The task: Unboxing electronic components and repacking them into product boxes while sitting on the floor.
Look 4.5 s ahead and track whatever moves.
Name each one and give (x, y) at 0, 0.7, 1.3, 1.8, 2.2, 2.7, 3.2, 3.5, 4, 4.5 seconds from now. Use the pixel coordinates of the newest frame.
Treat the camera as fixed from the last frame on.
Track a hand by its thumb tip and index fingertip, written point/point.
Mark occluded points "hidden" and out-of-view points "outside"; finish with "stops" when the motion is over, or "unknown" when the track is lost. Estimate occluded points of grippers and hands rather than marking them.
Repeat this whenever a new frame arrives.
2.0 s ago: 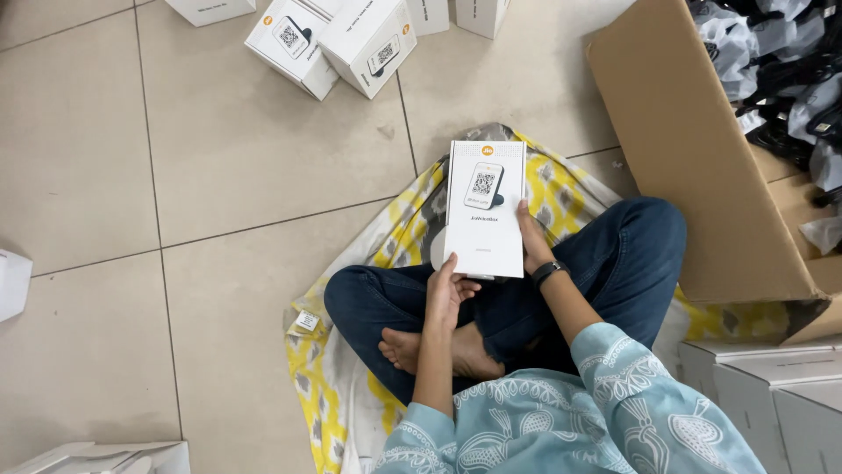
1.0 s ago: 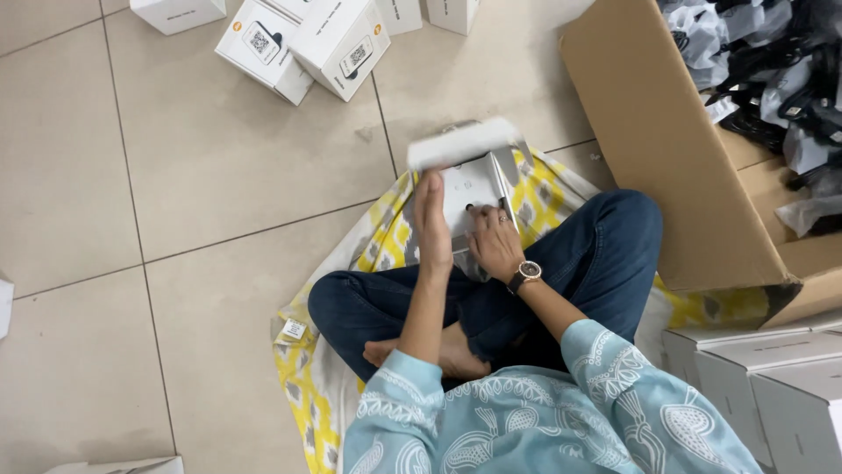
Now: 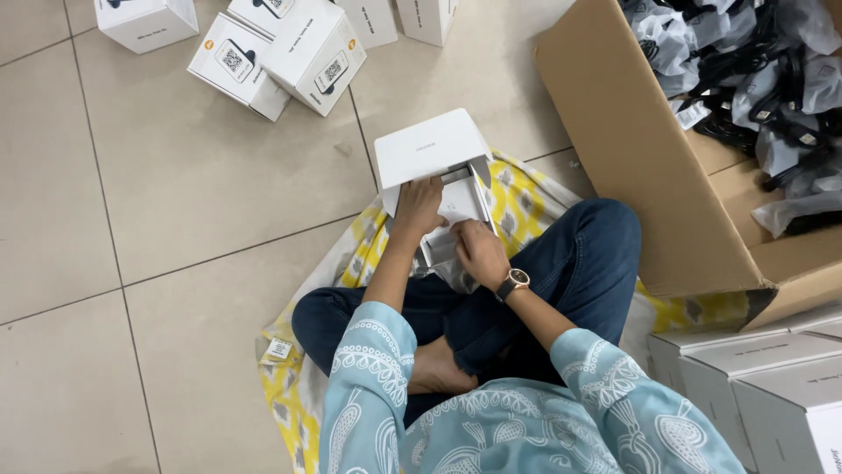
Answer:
coiled black cable: hidden hidden hidden (707, 145) (656, 155) (660, 161) (742, 153) (668, 162) (665, 163) (788, 129)
left hand: (446, 225)/(436, 185) (458, 246)/(458, 244) (467, 241)/(465, 223) (729, 215)/(757, 179) (714, 228)/(719, 197) (715, 228)/(720, 196) (714, 228)/(718, 195) (714, 227)/(724, 192) (713, 227)/(723, 192) (705, 245)/(726, 192)
right hand: (456, 244)/(453, 231) (453, 186)/(451, 167) (472, 222)/(497, 183) (820, 116)/(821, 101) (670, 167)/(682, 153) (678, 170)/(674, 168) (770, 138)/(739, 149) (655, 171)/(660, 180) (657, 180)/(658, 178) (760, 130)/(776, 124)

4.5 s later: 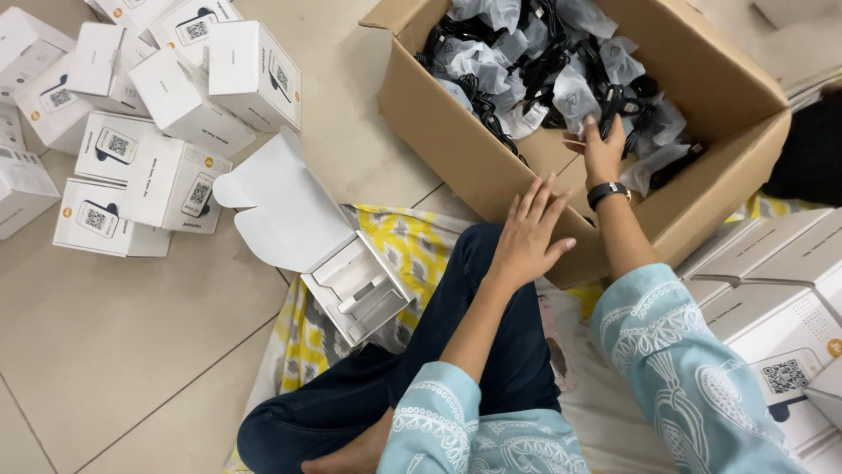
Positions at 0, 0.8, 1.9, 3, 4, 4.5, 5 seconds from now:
coiled black cable: (610, 109) (396, 278) (380, 270) stops
power adapter in translucent bag: hidden (311, 357) (372, 334) (370, 337) (347, 310) (360, 291) (356, 289)
left hand: (573, 240)/(569, 190) (293, 364)/(314, 355) (373, 361)/(358, 347) (396, 363)/(364, 333) (359, 316)/(330, 298) (367, 302)/(347, 281) (366, 299)/(344, 285)
right hand: (589, 117)/(601, 107) (374, 318)/(382, 304) (370, 312)/(361, 318) (365, 320)/(365, 318) (378, 327)/(380, 292) stops

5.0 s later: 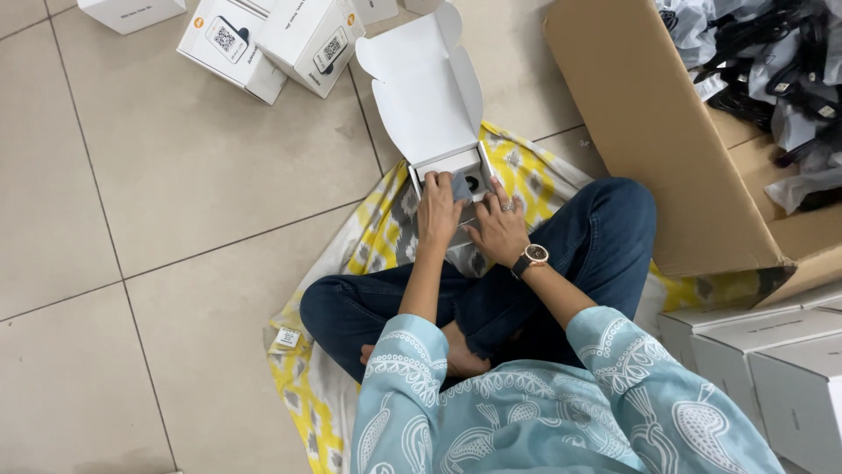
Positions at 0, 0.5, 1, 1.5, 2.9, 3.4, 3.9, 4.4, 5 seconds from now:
white JioVoiceBox product box: (454, 187) (454, 186) (451, 192) (450, 189) (463, 201) (462, 205) (448, 201) stops
left hand: (465, 200)/(449, 177) (459, 216)/(454, 221) (441, 169)/(431, 166) (442, 199)/(446, 168) (444, 246)/(435, 232) (436, 256)/(429, 240) (443, 213)/(417, 193) (450, 230)/(425, 224) (465, 243)/(427, 222)
right hand: (464, 230)/(477, 204) (463, 238)/(480, 205) (458, 229)/(485, 175) (462, 226)/(477, 182) (490, 215)/(491, 204) (471, 277)/(486, 237) (474, 190)/(480, 156) (474, 213)/(494, 212) (472, 217)/(496, 216)

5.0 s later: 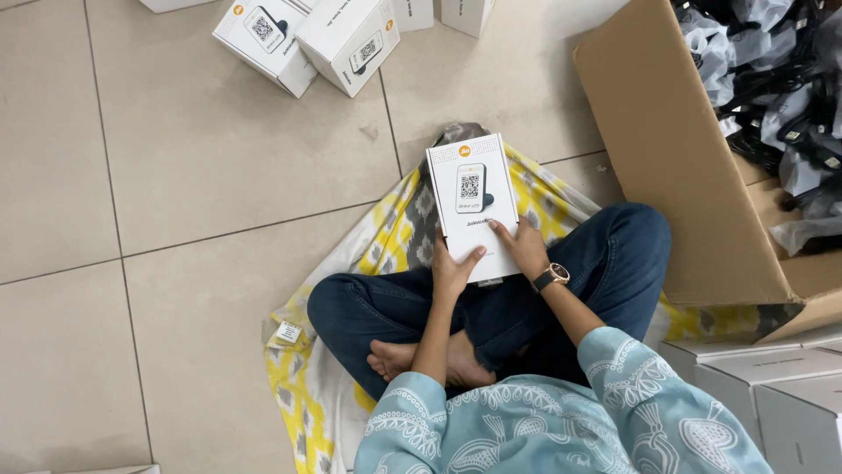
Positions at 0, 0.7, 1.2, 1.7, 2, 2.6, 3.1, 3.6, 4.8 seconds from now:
white JioVoiceBox product box: (475, 208) (479, 198) (472, 196) (466, 196) (653, 198) outside hidden hidden hidden
white JioVoiceBox product box: hidden (391, 160) (391, 160) (391, 160) (391, 160) (391, 160) (391, 160) (391, 160) (479, 213)
left hand: (485, 248)/(448, 224) (486, 258)/(451, 220) (478, 246)/(444, 227) (449, 246)/(442, 232) (594, 266)/(561, 210) outside (751, 319)/(740, 286) (406, 234)/(381, 228) (466, 255)/(441, 248)
right hand: (492, 224)/(514, 226) (491, 253)/(501, 226) (488, 244)/(507, 220) (504, 227)/(512, 220) (690, 284)/(726, 241) outside outside (476, 242)/(477, 226) (535, 228)/(516, 227)

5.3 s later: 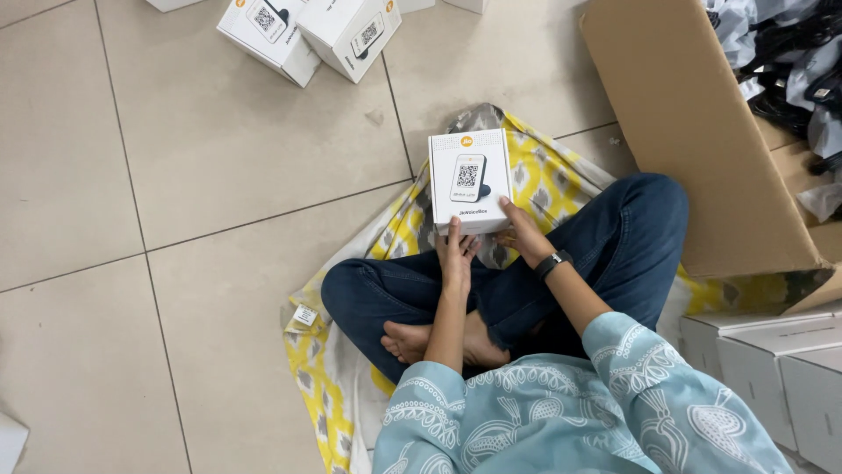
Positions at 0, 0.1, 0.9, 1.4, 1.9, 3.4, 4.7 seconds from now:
white JioVoiceBox product box: (470, 180) (469, 181) (467, 183) (475, 187) (485, 193) (471, 188) (465, 184)
left hand: (454, 222)/(452, 220) (451, 222)/(451, 219) (446, 219)/(447, 226) (456, 228)/(457, 227) (475, 249)/(492, 251) (465, 186)/(474, 177) (472, 211)/(475, 208)
right hand: (506, 198)/(494, 208) (504, 200)/(494, 212) (500, 201)/(494, 207) (503, 201)/(495, 201) (531, 192)/(513, 197) (472, 241)/(474, 224) (469, 243)/(479, 241)

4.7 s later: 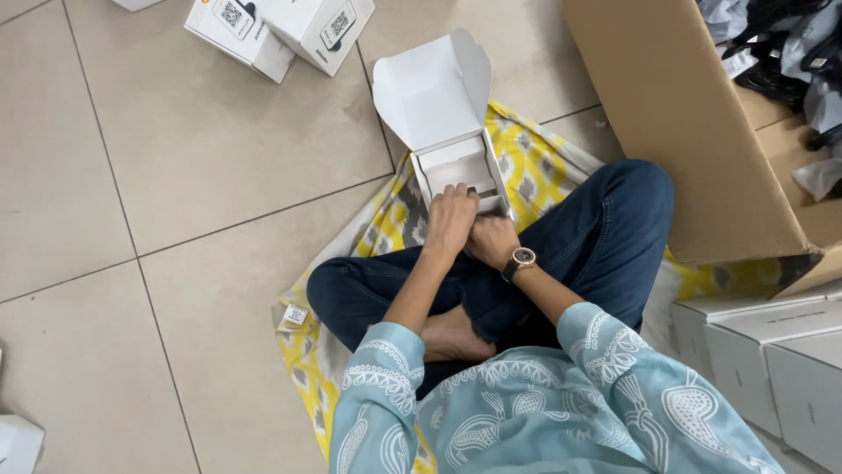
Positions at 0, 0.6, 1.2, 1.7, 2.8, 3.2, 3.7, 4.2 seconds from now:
coiled black cable: hidden hidden hidden (707, 32) outside outside outside (712, 47)
power adapter in translucent bag: hidden hidden hidden hidden outside outside outside (768, 8)
left hand: (466, 206)/(469, 203) (480, 211)/(467, 203) (547, 141)/(543, 124) (760, 171)/(763, 123) (714, 162)/(734, 130) (721, 170)/(738, 129) (715, 175)/(735, 137) (690, 193)/(698, 159)
right hand: (464, 238)/(475, 235) (468, 237)/(479, 232) (558, 175)/(545, 164) (817, 47)/(821, 33) (649, 4)/outside outside outside (739, 45)/(766, 32)

